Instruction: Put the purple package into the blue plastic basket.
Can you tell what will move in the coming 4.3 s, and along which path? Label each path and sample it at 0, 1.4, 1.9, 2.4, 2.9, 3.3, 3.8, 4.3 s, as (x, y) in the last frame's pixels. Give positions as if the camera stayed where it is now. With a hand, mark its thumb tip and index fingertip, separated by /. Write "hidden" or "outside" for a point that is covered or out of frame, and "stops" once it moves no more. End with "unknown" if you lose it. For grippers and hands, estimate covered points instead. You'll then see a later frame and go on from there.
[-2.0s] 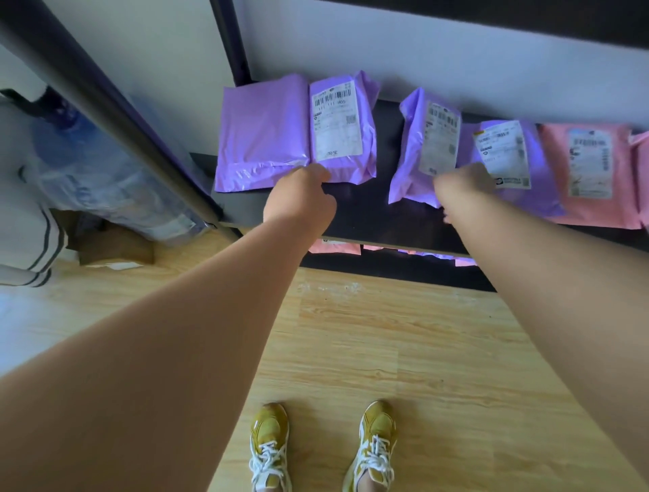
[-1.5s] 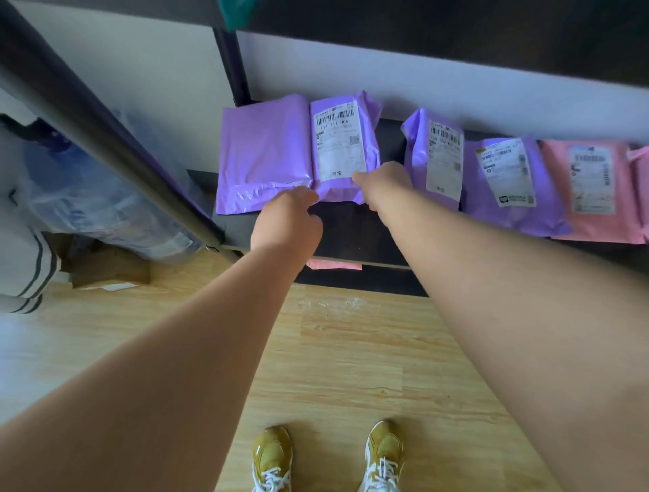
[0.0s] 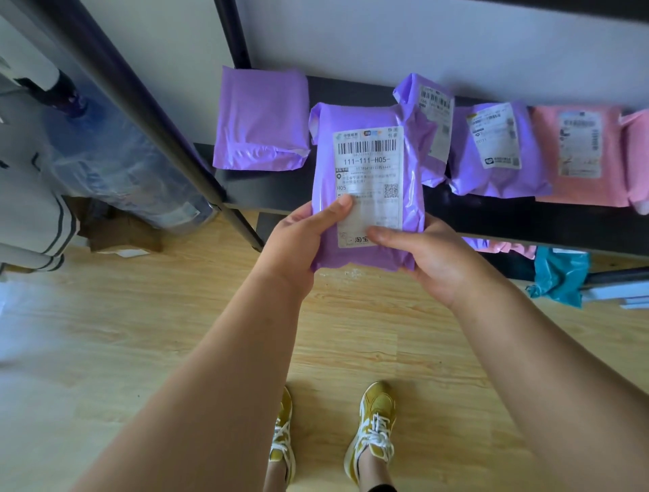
purple package with shipping label: (367, 187) (362, 123) (366, 111) stops
purple package with handwritten sticker: (262, 120) (262, 120) (262, 120) (264, 119) (274, 116) (301, 164) (323, 168) (326, 195)
left hand: (351, 199)/(353, 200) (282, 158)/(280, 163) (248, 163)/(242, 134) (255, 185)/(257, 173) (255, 149)/(267, 168) (234, 110)/(268, 156) (281, 222)/(288, 207) (280, 235)/(284, 220)
right hand: (367, 237)/(365, 215) (383, 156)/(395, 151) (314, 139)/(303, 132) (297, 128)/(300, 126) (326, 162)/(324, 159) (377, 191)/(364, 176) (405, 180)/(389, 181) (394, 183)/(390, 186)

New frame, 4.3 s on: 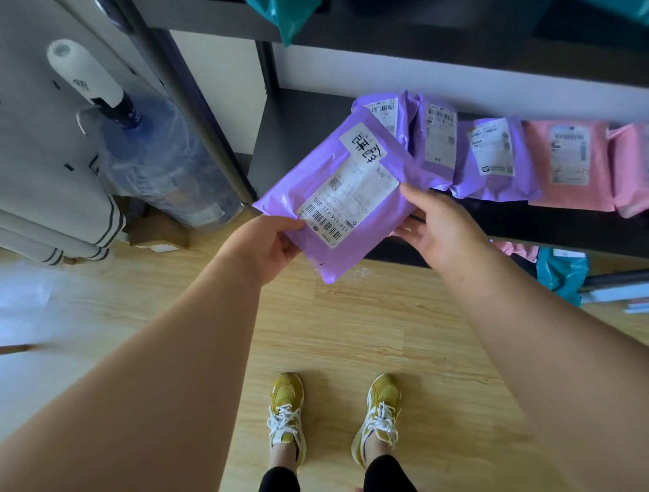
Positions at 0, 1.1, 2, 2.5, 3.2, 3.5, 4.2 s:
purple package with handwritten sticker: (343, 195) (374, 181) (361, 210) (445, 241) outside outside outside
left hand: (305, 227)/(309, 214) (362, 200)/(355, 201) (343, 223)/(339, 226) (432, 278)/(403, 256) outside outside outside
right hand: (400, 186)/(396, 188) (390, 200)/(385, 193) (390, 242)/(388, 227) (497, 332)/(497, 298) outside unknown

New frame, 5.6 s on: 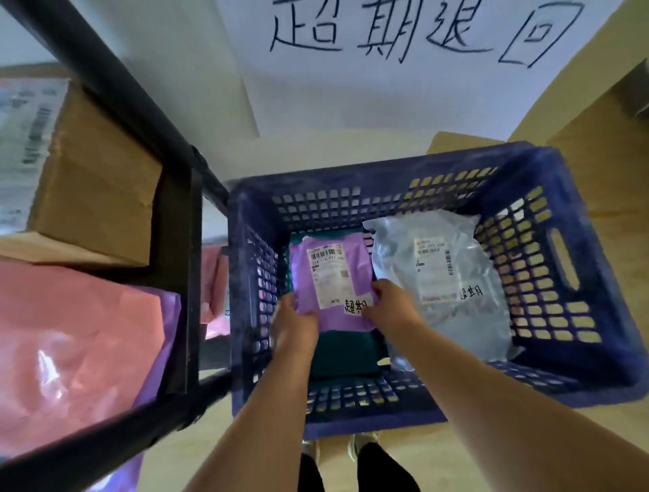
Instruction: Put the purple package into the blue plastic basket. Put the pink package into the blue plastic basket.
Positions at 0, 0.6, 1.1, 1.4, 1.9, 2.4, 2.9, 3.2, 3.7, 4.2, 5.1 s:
purple package with handwritten sticker: (332, 281) (324, 276) (322, 290) (303, 301) stops
pink package with handwritten sticker: (71, 355) (71, 355) (71, 355) (71, 355) (71, 355) (71, 355) (59, 334) (43, 342) outside outside outside
left hand: (312, 309)/(299, 294) (307, 303)/(292, 283) (314, 329)/(306, 303) (301, 392)/(315, 382) outside outside outside outside outside unknown
right hand: (368, 313)/(367, 290) (352, 307)/(358, 290) (357, 311)/(363, 290) (369, 340)/(370, 313) outside outside (23, 462)/outside outside outside outside unknown

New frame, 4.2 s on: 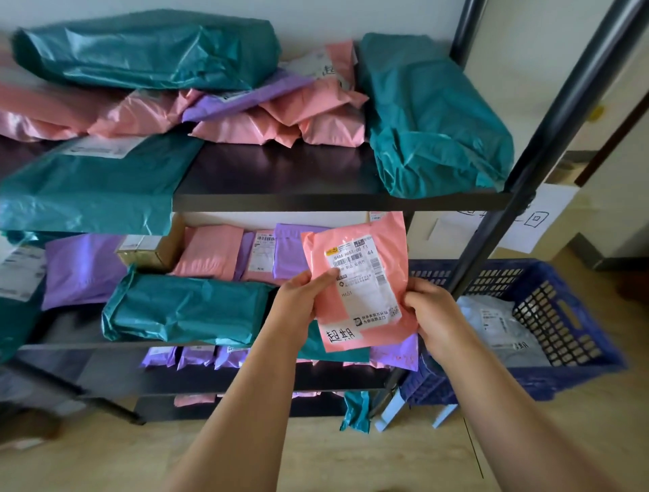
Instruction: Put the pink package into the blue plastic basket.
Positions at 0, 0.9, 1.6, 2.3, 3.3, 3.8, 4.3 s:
pink package with handwritten sticker: (360, 283) (353, 275) (349, 271) (405, 351) (499, 345) (471, 328) (434, 325)
left hand: (337, 275)/(337, 276) (320, 255)/(324, 265) (323, 266)/(315, 271) (366, 363)/(379, 353) (481, 343)/(466, 332) (460, 321)/(443, 311) (428, 329)/(414, 314)
right hand: (404, 307)/(385, 293) (383, 272)/(383, 283) (380, 270)/(378, 278) (445, 376)/(446, 380) (539, 357)/(539, 341) (503, 331)/(498, 312) (457, 327)/(447, 311)

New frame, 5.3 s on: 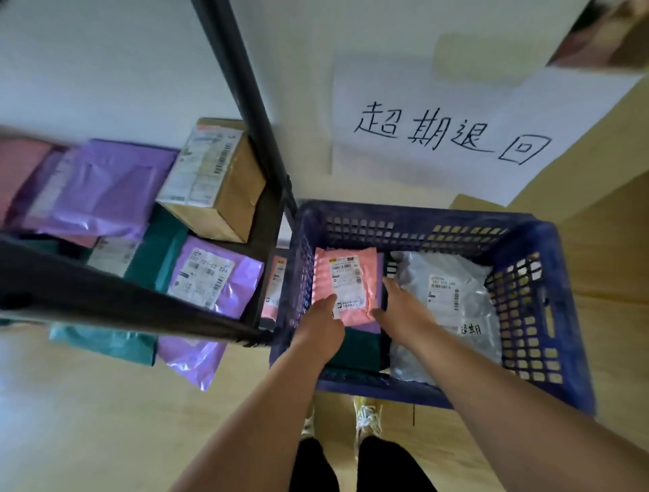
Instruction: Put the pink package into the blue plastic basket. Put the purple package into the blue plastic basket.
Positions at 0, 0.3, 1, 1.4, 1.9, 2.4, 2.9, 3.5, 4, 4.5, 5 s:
pink package with handwritten sticker: (346, 285) (338, 297) stops
purple package with shipping label: (206, 302) (206, 302) (206, 302) (206, 302) (196, 308) (134, 312) (83, 335) outside (27, 341) (136, 335) (143, 319)
left hand: (334, 317)/(333, 289) (330, 338)/(336, 313) (156, 370)/(190, 355) (122, 384)/(153, 349) (116, 364)/(141, 322) (95, 351)/(125, 320) (47, 327)/(84, 331) outside (7, 322)/(36, 286) (136, 319)/(144, 287) (123, 311)/(136, 283)
right hand: (374, 307)/(377, 283) (373, 320)/(385, 283) (236, 384)/(247, 366) (198, 385)/(214, 375) (177, 350)/(191, 352) (142, 347)/(149, 323) (96, 363)/(78, 355) outside/(36, 353) (78, 349)/(83, 354) (160, 385)/(165, 390) (186, 367)/(194, 365)

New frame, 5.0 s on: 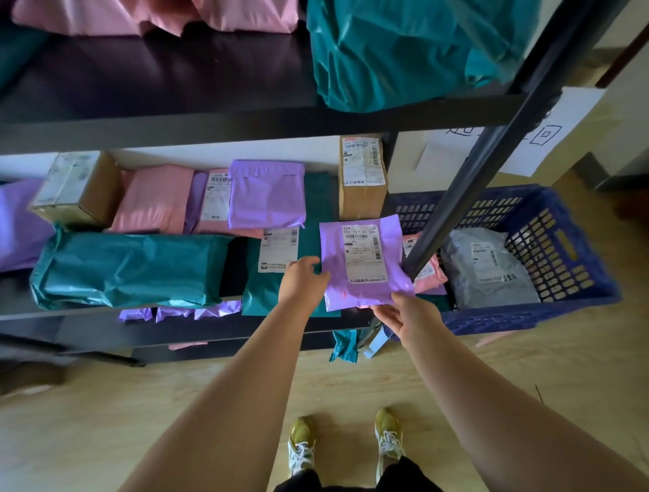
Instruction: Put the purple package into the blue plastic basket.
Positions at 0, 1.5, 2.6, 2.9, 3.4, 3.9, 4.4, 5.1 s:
purple package with shipping label: (364, 262) (337, 275) stops
purple package with handwritten sticker: (267, 194) (270, 195) (301, 220) (306, 214) (295, 225) (305, 240) (322, 212) (304, 218)
left hand: (322, 272)/(315, 256) (241, 224)/(245, 217) (258, 236)/(255, 238) (233, 190)/(272, 217) (251, 245)/(252, 238) (248, 255)/(241, 249) (256, 206)/(252, 224) (273, 237)/(272, 227)
right hand: (386, 297)/(383, 300) (293, 216)/(309, 205) (331, 263)/(326, 242) (344, 243)/(327, 215) (350, 239)/(326, 197) (339, 204)/(344, 201) (352, 230)/(349, 225) (348, 221)/(339, 224)

